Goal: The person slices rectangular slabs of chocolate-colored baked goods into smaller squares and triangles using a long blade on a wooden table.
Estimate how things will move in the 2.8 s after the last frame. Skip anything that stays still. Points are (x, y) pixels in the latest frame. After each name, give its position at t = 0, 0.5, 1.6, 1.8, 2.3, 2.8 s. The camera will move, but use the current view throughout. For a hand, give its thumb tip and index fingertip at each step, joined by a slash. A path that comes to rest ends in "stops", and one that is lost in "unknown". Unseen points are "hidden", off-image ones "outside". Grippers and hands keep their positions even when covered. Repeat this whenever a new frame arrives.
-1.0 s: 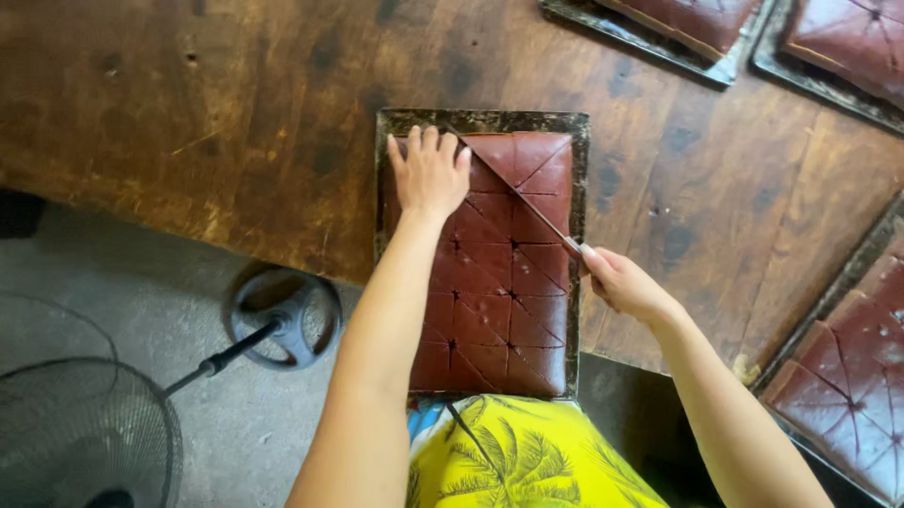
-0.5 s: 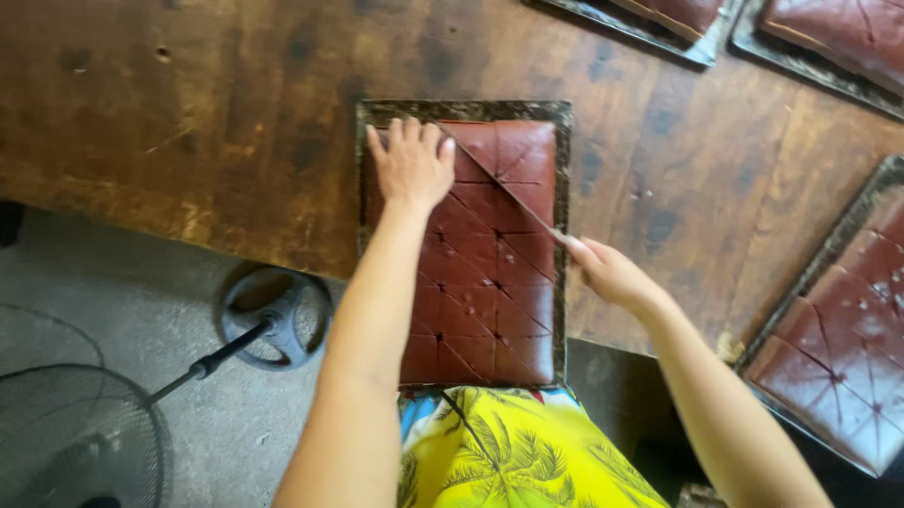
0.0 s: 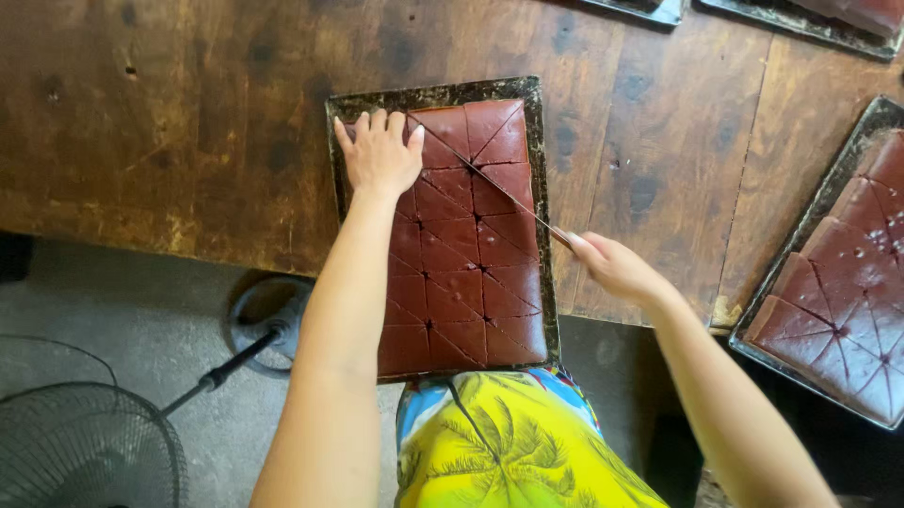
long knife with wooden handle: (504, 193) (558, 226) (524, 285) (549, 282) (579, 280) (740, 357)
metal baking tray with sliced chocolate cake: (444, 231) (444, 231) (466, 237) (478, 237) (523, 234) (665, 236)
left hand: (420, 127)/(398, 109) (546, 246)/(544, 205) (355, 293)/(344, 298) (368, 291)/(358, 295) (426, 283)/(396, 286) (571, 269)/(531, 252)
right hand: (576, 244)/(580, 263) (619, 269)/(608, 270) (569, 366)/(576, 362) (588, 368)/(598, 356) (612, 366)/(621, 361) (714, 385)/(729, 367)

